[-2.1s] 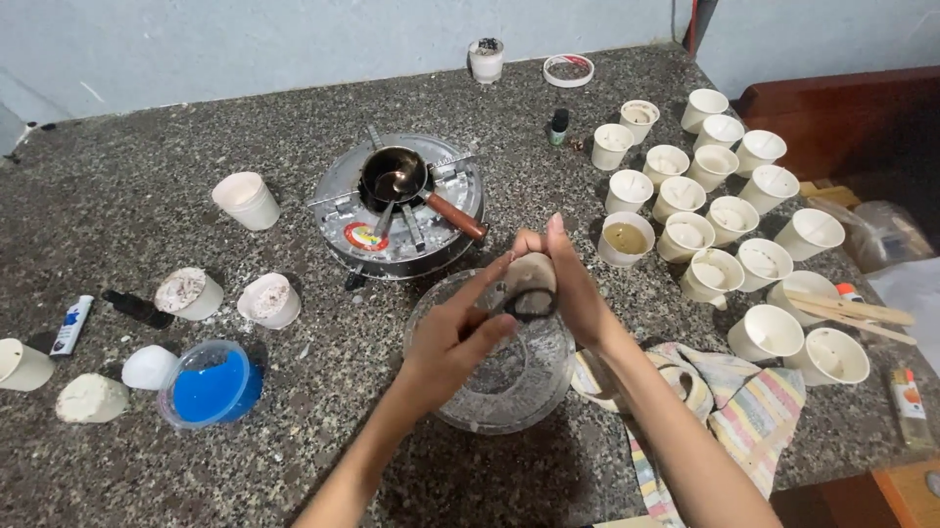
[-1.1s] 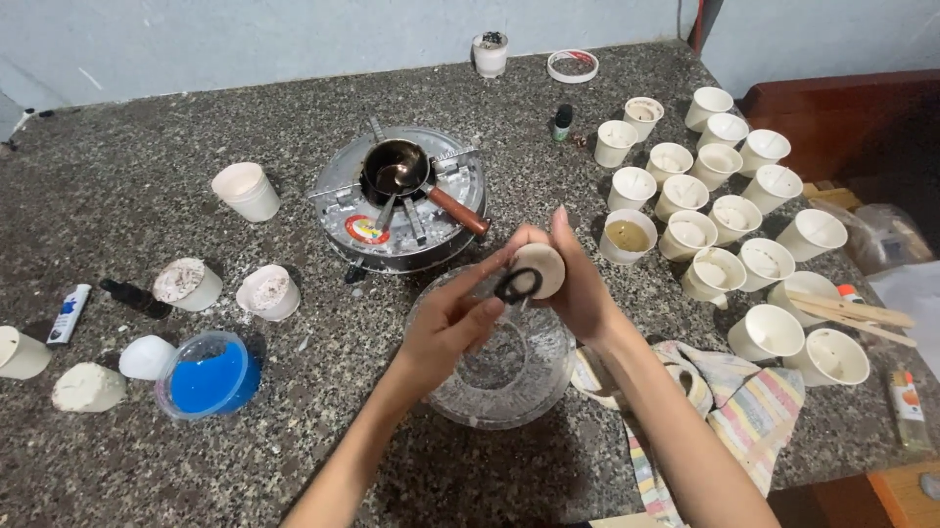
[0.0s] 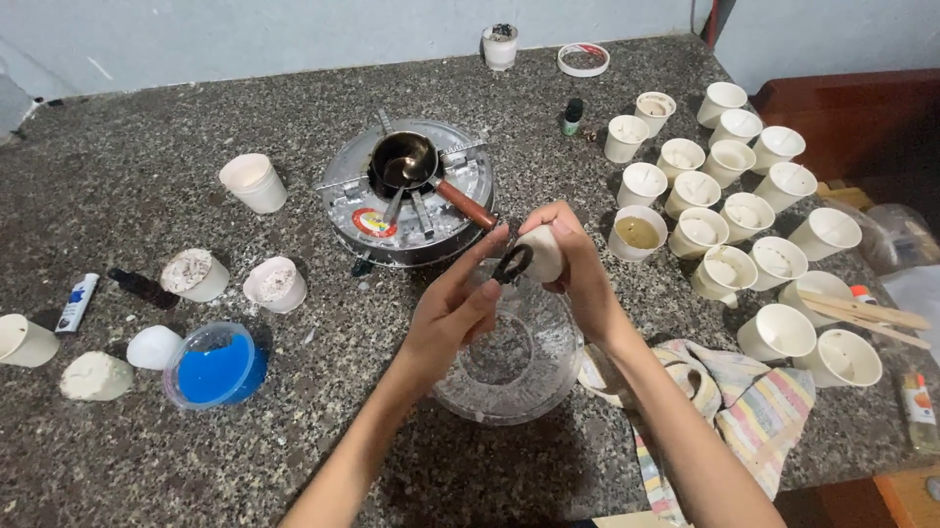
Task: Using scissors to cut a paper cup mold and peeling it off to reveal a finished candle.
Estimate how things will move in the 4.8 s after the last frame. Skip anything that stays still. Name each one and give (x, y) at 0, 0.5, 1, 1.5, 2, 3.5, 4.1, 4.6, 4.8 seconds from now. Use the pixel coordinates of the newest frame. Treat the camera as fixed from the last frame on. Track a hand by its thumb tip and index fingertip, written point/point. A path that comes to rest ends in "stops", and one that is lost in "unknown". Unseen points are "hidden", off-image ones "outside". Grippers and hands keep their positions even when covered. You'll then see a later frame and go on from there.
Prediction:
black-handled scissors: (499, 279) (523, 297) (519, 291) (520, 293) (513, 290) (489, 271) (524, 298) (529, 304) (528, 305)
small round white candle: (539, 255) (529, 265) (531, 265) (522, 265) (530, 263) stops
left hand: (494, 278)/(504, 231) (523, 312)/(509, 239) (518, 305)/(517, 242) (520, 305)/(515, 251) (516, 295)/(513, 266) (482, 280)/(505, 249) (524, 315)/(518, 256) stops
right hand: (555, 222)/(525, 230) (550, 224)/(507, 254) (541, 230)/(496, 252) (544, 238)/(512, 255) (545, 238)/(521, 254) (546, 227)/(516, 261) (551, 220)/(520, 248) (552, 230)/(527, 254) (551, 233)/(525, 253)

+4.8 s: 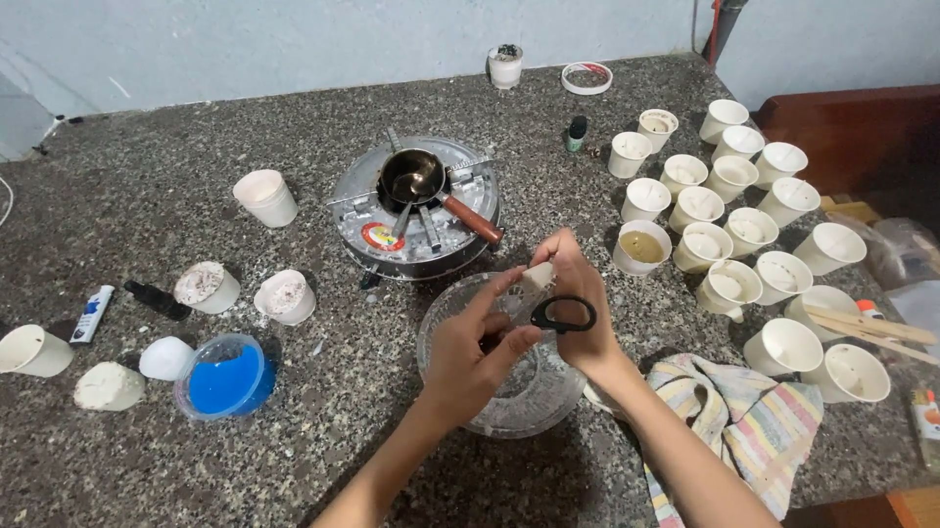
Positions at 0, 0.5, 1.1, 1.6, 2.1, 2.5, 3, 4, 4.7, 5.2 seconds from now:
black-handled scissors: (533, 317) (532, 314) (532, 311) (516, 296) (457, 285) (449, 279) (446, 275) (537, 315) (526, 302) (530, 311)
small round white candle: (538, 277) (539, 276) (538, 277) (538, 264) (535, 236) (542, 226) (538, 233) (534, 275) stops
left hand: (534, 326)/(521, 270) (536, 326)/(527, 270) (533, 323)/(521, 273) (514, 311)/(499, 247) (453, 275)/(498, 255) (441, 252)/(446, 307) (436, 255)/(451, 290) (542, 328)/(523, 246) (527, 316)/(517, 263) (535, 325)/(516, 261)
right hand: (556, 247)/(530, 266) (565, 251)/(538, 264) (561, 253)/(529, 268) (560, 238)/(542, 253) (570, 220)/(507, 228) (578, 216)/(502, 228) (561, 231)/(509, 231) (557, 241)/(523, 269) (543, 242)/(507, 272) (550, 250)/(509, 276)

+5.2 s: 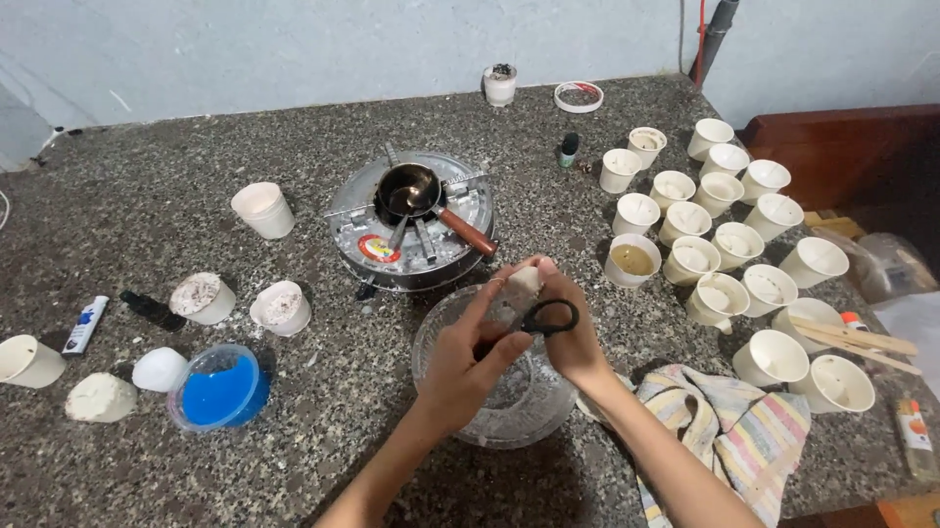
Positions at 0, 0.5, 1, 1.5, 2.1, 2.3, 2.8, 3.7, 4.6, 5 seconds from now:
small round white candle: (521, 285) (523, 286) (521, 289) (532, 285) (534, 288) (532, 289) (530, 292) (536, 288) (544, 296) (540, 298)
left hand: (526, 334)/(508, 272) (529, 339)/(506, 275) (523, 339)/(499, 284) (532, 343)/(509, 272) (537, 349)/(513, 270) (535, 342)/(515, 273) (530, 348)/(516, 284) (523, 340)/(521, 275) stops
right hand: (540, 262)/(501, 287) (546, 264)/(504, 289) (549, 272)/(500, 292) (557, 262)/(512, 288) (565, 269)/(523, 288) (557, 263)/(524, 288) (552, 264)/(519, 282) (558, 270)/(530, 281) (569, 266)/(530, 278) (566, 267)/(531, 276)

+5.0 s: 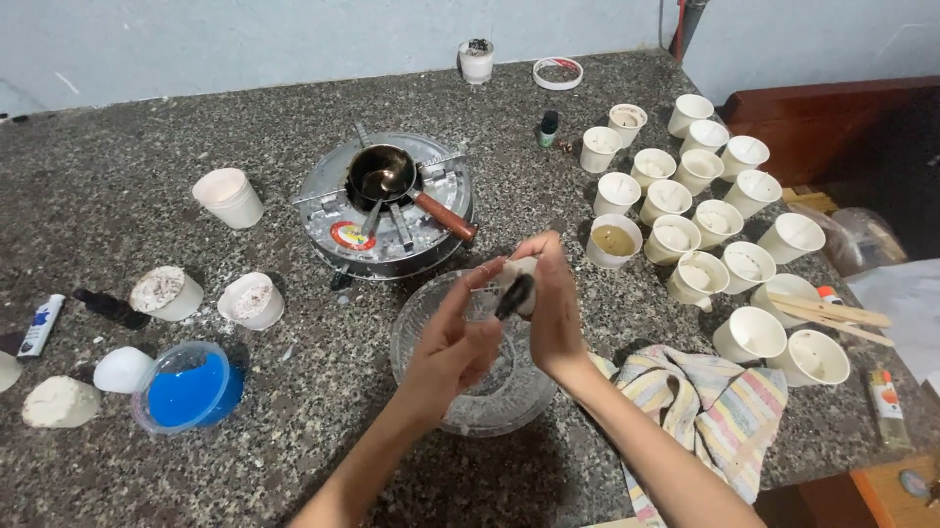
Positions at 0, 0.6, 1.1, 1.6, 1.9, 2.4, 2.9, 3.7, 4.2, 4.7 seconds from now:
black-handled scissors: (502, 309) (482, 299) (483, 298) (470, 296) (448, 286) (446, 283) (428, 275) (434, 278) (442, 279) (444, 279)
small round white candle: (520, 283) (514, 289) (511, 288) (501, 282) (501, 274) (519, 257) (516, 257) (533, 247) stops
clear glass bowl: (476, 353) (476, 353) (476, 353) (476, 353) (478, 351) (489, 326) (491, 322) stops
left hand: (494, 319)/(503, 263) (474, 300)/(499, 273) (475, 302)/(499, 270) (461, 283)/(493, 258) (445, 274)/(466, 249) (440, 276)/(477, 249) (418, 269)/(456, 239) (419, 273)/(461, 245) (427, 277)/(469, 247) (429, 276)/(470, 249)
right hand: (546, 250)/(511, 261) (530, 263)/(504, 267) (528, 272)/(507, 270) (516, 254)/(502, 267) (509, 249)/(506, 266) (532, 237)/(523, 244) (505, 242)/(518, 251) (515, 238)/(539, 245) (517, 240)/(542, 246) (526, 231)/(543, 241)

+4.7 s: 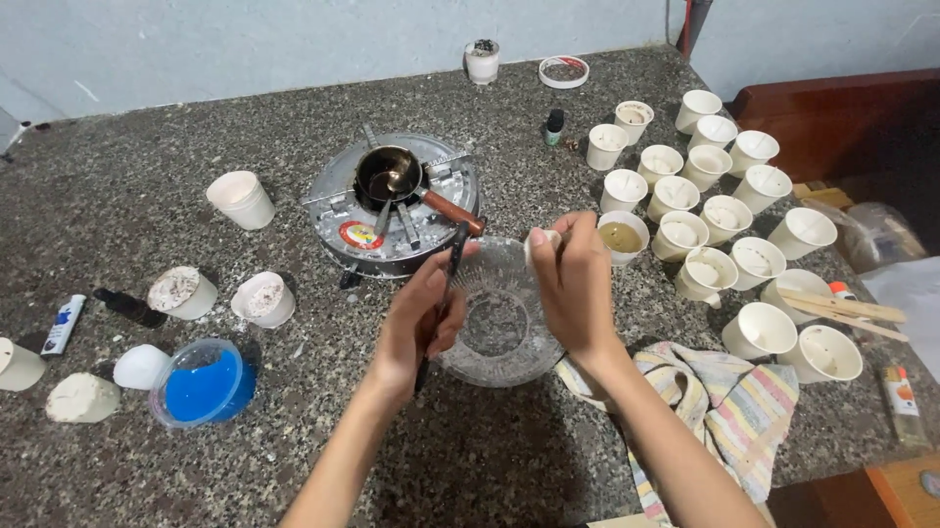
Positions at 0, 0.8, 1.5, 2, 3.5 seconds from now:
black-handled scissors: (451, 276) (521, 317) (519, 316) (515, 309) (519, 320)
small round white candle: (540, 245) (519, 283) (512, 287) (515, 288) (522, 284)
left hand: (437, 273)/(477, 246) (524, 329)/(501, 266) (526, 330)/(500, 264) (517, 323)/(511, 270) (523, 330)/(509, 254)
right hand: (533, 228)/(550, 239) (539, 241)/(508, 266) (537, 255)/(521, 272) (530, 264)/(526, 276) (545, 245)/(512, 281)

